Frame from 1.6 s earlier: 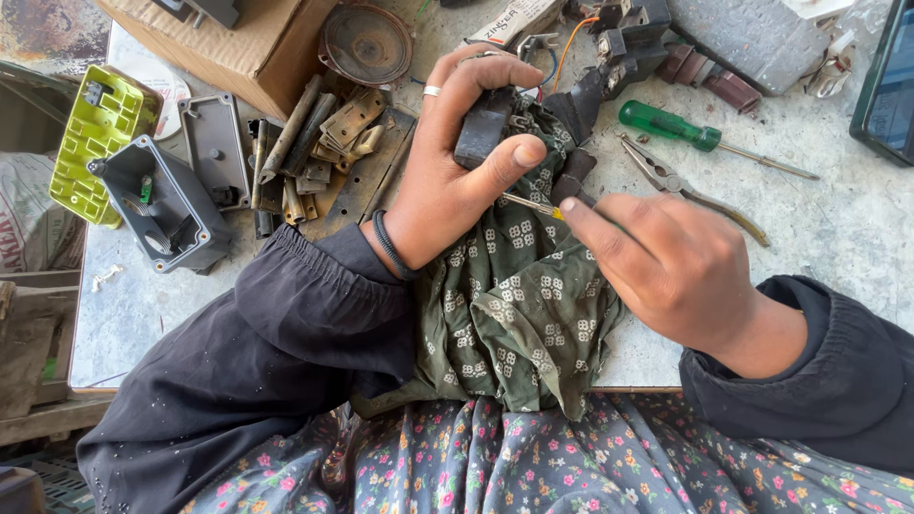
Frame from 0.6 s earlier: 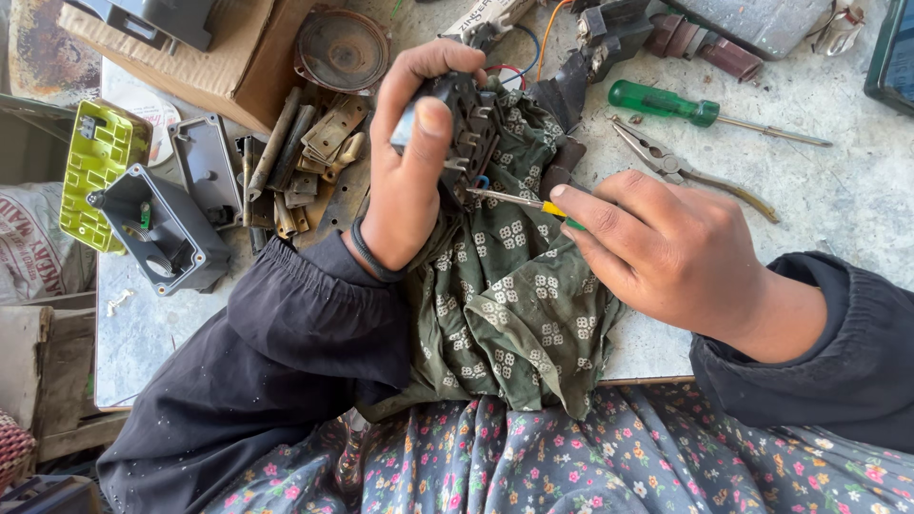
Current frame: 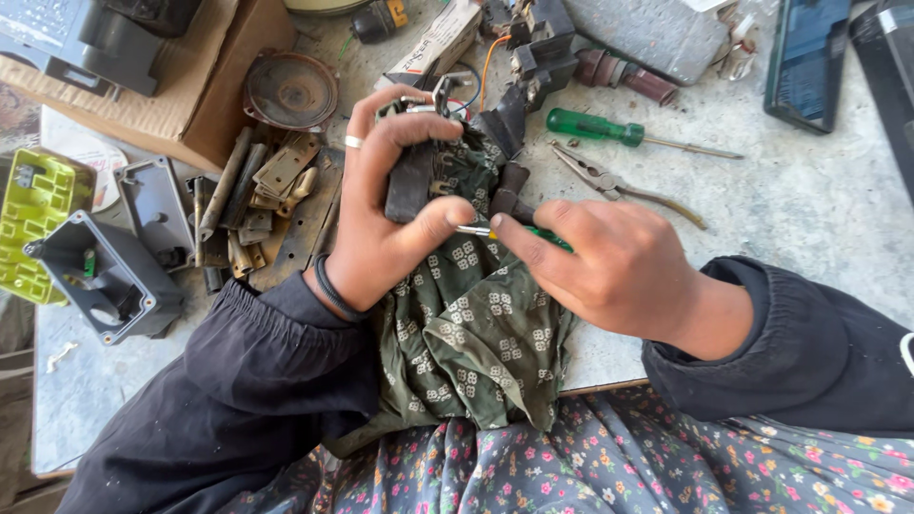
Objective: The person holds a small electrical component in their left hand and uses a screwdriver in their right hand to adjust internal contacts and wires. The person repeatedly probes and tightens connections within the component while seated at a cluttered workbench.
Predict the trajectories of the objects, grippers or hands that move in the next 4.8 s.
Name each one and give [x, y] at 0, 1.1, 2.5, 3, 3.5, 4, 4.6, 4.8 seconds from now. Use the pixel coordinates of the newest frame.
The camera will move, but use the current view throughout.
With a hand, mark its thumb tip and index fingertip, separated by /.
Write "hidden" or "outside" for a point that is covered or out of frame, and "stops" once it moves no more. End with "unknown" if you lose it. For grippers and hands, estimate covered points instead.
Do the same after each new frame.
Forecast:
black electrical component with wires: [418, 174] [397, 177] [428, 184] [449, 200] [437, 186] [415, 177] [414, 180] [419, 185]
green screwdriver with yellow collar: [494, 233] [502, 240] [502, 250] [510, 256] [491, 246] [484, 244] [487, 233] [489, 235]
left hand: [476, 218]/[443, 143] [426, 186]/[425, 137] [416, 192]/[450, 151] [496, 232]/[484, 173] [484, 193]/[465, 152] [468, 187]/[440, 143] [469, 186]/[435, 142] [473, 209]/[441, 148]
right hand: [534, 255]/[498, 227] [538, 264]/[506, 233] [517, 278]/[502, 244] [519, 280]/[493, 251] [524, 273]/[487, 226] [513, 279]/[468, 222] [522, 261]/[465, 221] [508, 261]/[485, 220]

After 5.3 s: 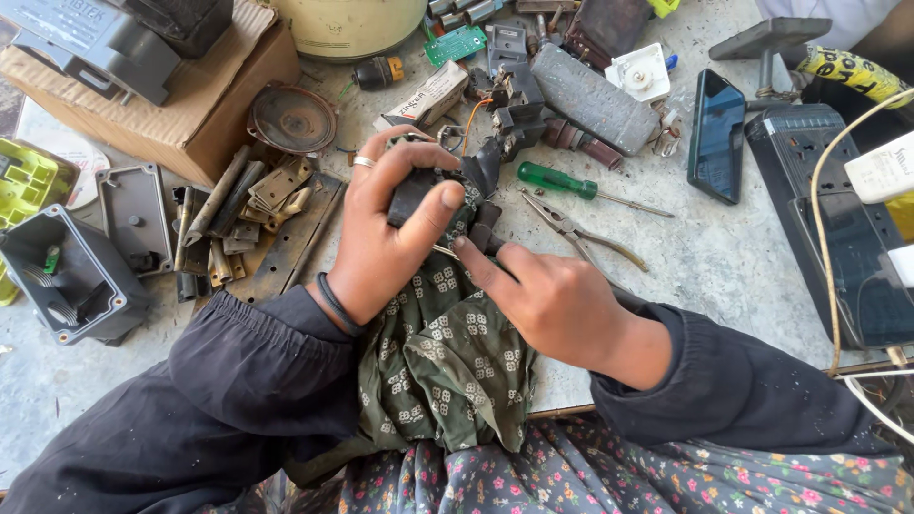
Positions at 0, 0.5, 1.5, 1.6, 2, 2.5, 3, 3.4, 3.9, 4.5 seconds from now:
left hand: [459, 194]/[445, 167] [454, 199]/[444, 163] [447, 199]/[394, 97] [444, 202]/[387, 92] [458, 204]/[431, 144] [458, 211]/[427, 142] [460, 207]/[426, 147] [458, 209]/[421, 143] [461, 202]/[425, 143] [455, 217]/[415, 140]
right hand: [506, 289]/[463, 243] [493, 296]/[463, 258] [494, 273]/[465, 258] [500, 272]/[467, 259] [483, 285]/[458, 246] [490, 293]/[466, 240] [479, 293]/[454, 247] [493, 290]/[469, 241] [481, 281]/[455, 239] [505, 278]/[466, 247]

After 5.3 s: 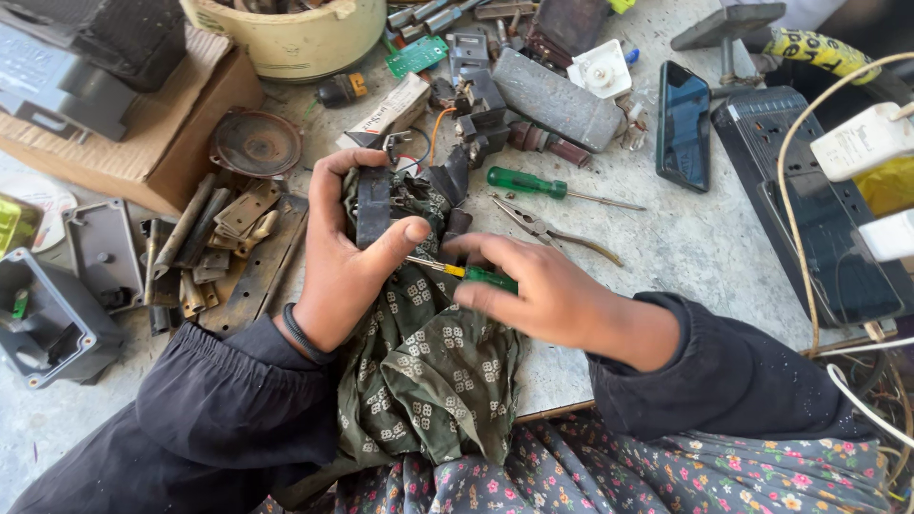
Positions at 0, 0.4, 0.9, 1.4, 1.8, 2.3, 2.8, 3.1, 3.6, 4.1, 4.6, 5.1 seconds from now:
black electrical component with wires: [377, 204] [373, 205] [379, 205] [379, 206] [378, 209] [385, 206] [372, 210] [386, 212] [387, 221] [399, 225] [413, 230] [413, 222]
green screwdriver with yellow collar: [454, 270] [447, 267] [459, 255] [457, 267] [457, 269] [463, 264] [449, 268] [464, 273] [469, 267] [471, 290] [469, 296] [473, 288]
left hand: [427, 226]/[378, 162] [425, 219]/[375, 159] [424, 227]/[380, 161] [423, 228]/[384, 160] [424, 222]/[384, 167] [429, 222]/[387, 169] [409, 224]/[375, 175] [416, 232]/[384, 177] [366, 209]/[373, 171] [337, 198]/[385, 176] [376, 221]/[401, 185] [417, 235]/[409, 186]
right hand: [465, 297]/[453, 250] [478, 290]/[451, 253] [478, 280]/[477, 234] [475, 278]/[448, 265] [473, 290]/[456, 258] [468, 286]/[464, 246] [494, 291]/[452, 259] [473, 296]/[469, 260] [496, 291]/[474, 259] [485, 315]/[471, 285] stops

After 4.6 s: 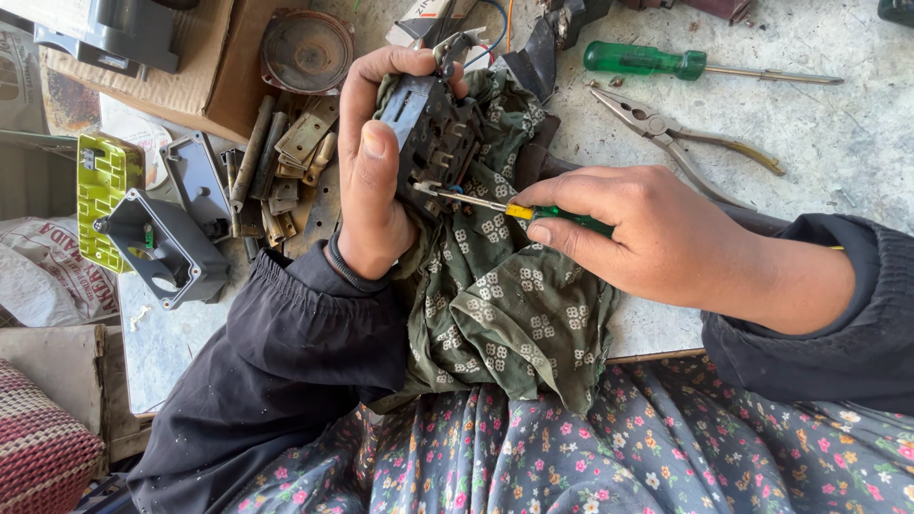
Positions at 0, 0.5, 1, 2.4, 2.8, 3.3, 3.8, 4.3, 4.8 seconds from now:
black electrical component with wires: [431, 138] [432, 128] [416, 119] [396, 126] [402, 125] [409, 127] [413, 132] stops
green screwdriver with yellow collar: [520, 211] [524, 202] [515, 187] [502, 189] [505, 182] [502, 188] [514, 193] [516, 190] [519, 178]
left hand: [371, 136]/[419, 76] [427, 148]/[430, 76] [432, 133]/[415, 73] [426, 126]/[399, 66] [445, 136]/[404, 65] [456, 147]/[412, 67] [460, 155]/[415, 71] [464, 155]/[413, 67] [469, 165]/[414, 69]
right hand: [535, 238]/[519, 202] [538, 230]/[522, 195] [528, 215]/[521, 165] [522, 216]/[524, 169] [521, 204]/[523, 161] [532, 217]/[500, 172] [546, 221]/[515, 168] [559, 222]/[507, 198] [531, 208]/[555, 165]

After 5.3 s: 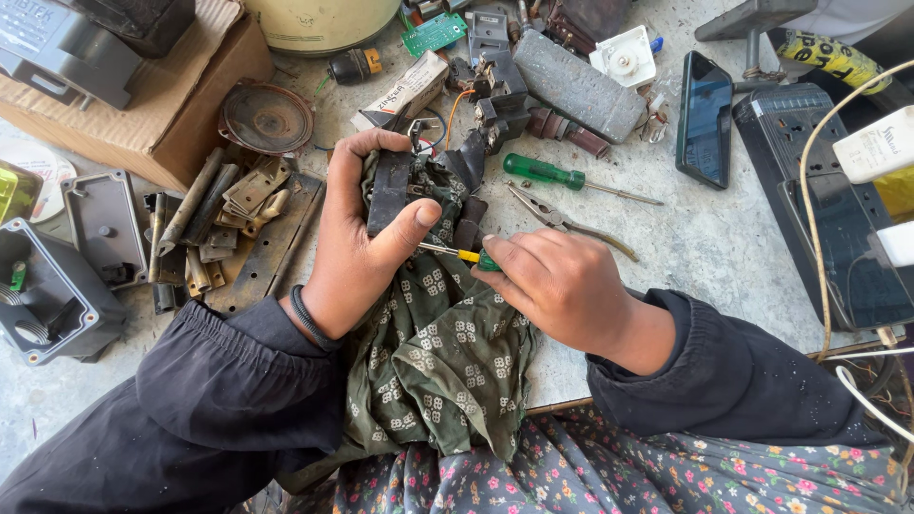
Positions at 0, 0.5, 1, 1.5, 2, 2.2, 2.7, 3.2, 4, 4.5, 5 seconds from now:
black electrical component with wires: [393, 191] [408, 194] [435, 215] [436, 208] [416, 186] [419, 185] [409, 185] [418, 191] [398, 181] [406, 182] [449, 196]
green screwdriver with yellow collar: [468, 256] [473, 253] [477, 254] [478, 256] [470, 248] [477, 251] [471, 246] [477, 249] [470, 254] [481, 249] [533, 207]
left hand: [438, 210]/[400, 146] [454, 229]/[411, 145] [451, 279]/[453, 154] [464, 280]/[432, 134] [460, 231]/[405, 120] [462, 236]/[403, 119] [458, 229]/[399, 115] [463, 241]/[403, 125] [444, 226]/[381, 126] [444, 228]/[386, 129] [495, 269]/[452, 144]
right hand: [485, 281]/[492, 243] [480, 277]/[489, 245] [488, 270]/[489, 262] [489, 274]/[477, 257] [506, 268]/[466, 236] [484, 276]/[483, 235] [486, 270]/[478, 239] [493, 270]/[506, 240] [497, 277]/[480, 246] [508, 272]/[497, 238] [542, 234]/[551, 204]

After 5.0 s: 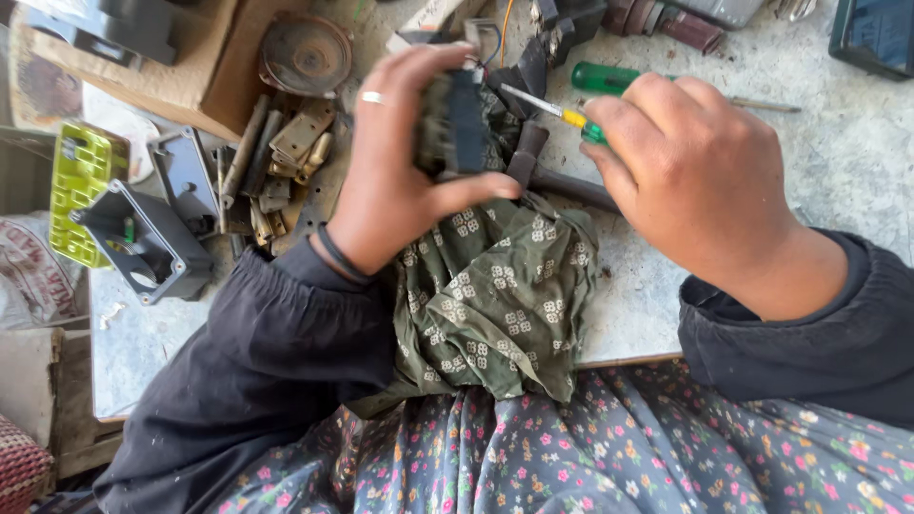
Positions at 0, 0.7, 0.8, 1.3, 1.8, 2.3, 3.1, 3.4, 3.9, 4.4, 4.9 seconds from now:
black electrical component with wires: [460, 120] [427, 98] [428, 89] [425, 94] [426, 84] [386, 92] [393, 88] [388, 88] [388, 99] [388, 115] [403, 119]
green screwdriver with yellow collar: [574, 119] [524, 189] [523, 187] [520, 183] [519, 169] [568, 128] [506, 181] [508, 174] [505, 183] [520, 197] [512, 205]
left hand: [526, 202]/[454, 51] [421, 118]/[426, 31] [416, 120]/[424, 28] [421, 122]/[428, 30] [446, 121]/[424, 19] [376, 83]/[390, 21] [382, 86]/[389, 8] [385, 87]/[392, 9] [387, 99]/[388, 22] [346, 112]/[387, 42] [374, 150]/[419, 45]
right hand: [588, 153]/[596, 113] [550, 221]/[542, 173] [545, 220]/[540, 176] [541, 214]/[533, 169] [538, 203]/[524, 155] [575, 146]/[568, 111] [528, 213]/[500, 165] [525, 207]/[496, 157] [534, 209]/[494, 167] [533, 229]/[512, 181] [529, 238]/[508, 193]

